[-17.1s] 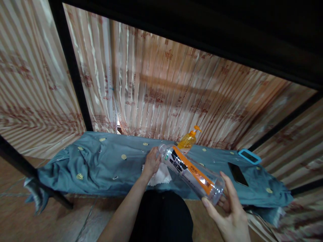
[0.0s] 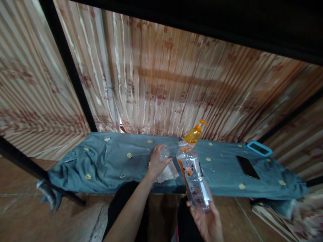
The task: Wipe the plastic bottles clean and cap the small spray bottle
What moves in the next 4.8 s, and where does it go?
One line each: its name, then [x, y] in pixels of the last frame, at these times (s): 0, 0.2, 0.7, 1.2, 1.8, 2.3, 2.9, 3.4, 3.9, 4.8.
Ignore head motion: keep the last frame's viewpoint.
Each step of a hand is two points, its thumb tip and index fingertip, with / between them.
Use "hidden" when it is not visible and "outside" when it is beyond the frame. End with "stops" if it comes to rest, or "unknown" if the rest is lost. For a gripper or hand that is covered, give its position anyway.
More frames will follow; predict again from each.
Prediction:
large clear bottle with orange label: [194, 177] [197, 178] [177, 181] [170, 184] [167, 190] [172, 191] [172, 191] [173, 193] [173, 192] [140, 175]
white bottle cap: hidden hidden [202, 170] [202, 170] [197, 171] [193, 184] [187, 185] [188, 189] [187, 186] [146, 160]
left hand: [169, 159]/[165, 146] [168, 160]/[160, 145] [183, 189]/[177, 176] [175, 200]/[168, 177] [167, 211]/[162, 181] [170, 211]/[165, 181] [168, 209]/[166, 182] [167, 210]/[167, 183] [166, 207]/[166, 181] [144, 188]/[136, 170]
right hand: [210, 200]/[199, 192] [212, 200]/[201, 191] [196, 203]/[184, 195] [200, 176]/[209, 170] [193, 174]/[194, 167] [193, 191]/[186, 173] [189, 192]/[182, 177] [190, 195]/[179, 183] [184, 187]/[187, 185] [182, 191]/[179, 177]

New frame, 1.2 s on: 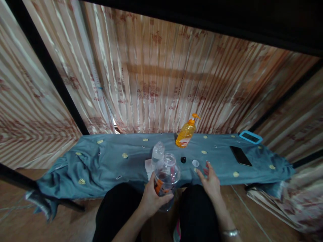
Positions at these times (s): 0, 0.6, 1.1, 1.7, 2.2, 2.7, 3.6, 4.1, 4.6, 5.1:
large clear bottle with orange label: [166, 180] [164, 187] [169, 187] [169, 187] [170, 189] [169, 188] [136, 175] [112, 145] stops
white bottle cap: [196, 163] [191, 165] [186, 178] [180, 180] [181, 184] [181, 181] [139, 159] [107, 128] [109, 128] [110, 128]
small black cap: [183, 160] [183, 160] [183, 160] [183, 160] [183, 160] [183, 160] [183, 160] [183, 160] [183, 160] [171, 145]
left hand: [171, 195]/[164, 174] [164, 207]/[158, 179] [168, 207]/[162, 178] [166, 205]/[162, 179] [165, 206]/[164, 180] [164, 203]/[163, 178] [140, 188]/[130, 170] [121, 147]/[111, 143] [121, 148]/[104, 140] [162, 164]/[151, 145]
right hand: [195, 169]/[204, 163] [188, 168]/[189, 161] [187, 185]/[181, 168] [183, 187]/[176, 172] [185, 189]/[174, 179] [179, 182]/[182, 179] [176, 186]/[174, 173] [180, 179]/[180, 173] [182, 160]/[181, 155] [170, 149]/[169, 143]

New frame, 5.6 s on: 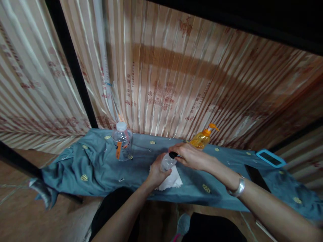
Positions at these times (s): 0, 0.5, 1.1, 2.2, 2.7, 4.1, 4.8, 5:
small black cap: [173, 155] [173, 154] [173, 153] [173, 154] [174, 154] [167, 150] [168, 152] [169, 151]
white paper tissue: [170, 179] [170, 179] [170, 179] [170, 179] [170, 179] [166, 180] [169, 162] [165, 161]
right hand: [176, 157]/[169, 155] [173, 159]/[168, 151] [172, 158]/[171, 153] [169, 156]/[176, 155] [172, 160]/[171, 155] [170, 175]/[172, 173] [172, 162]/[174, 152] [162, 158]/[166, 153]

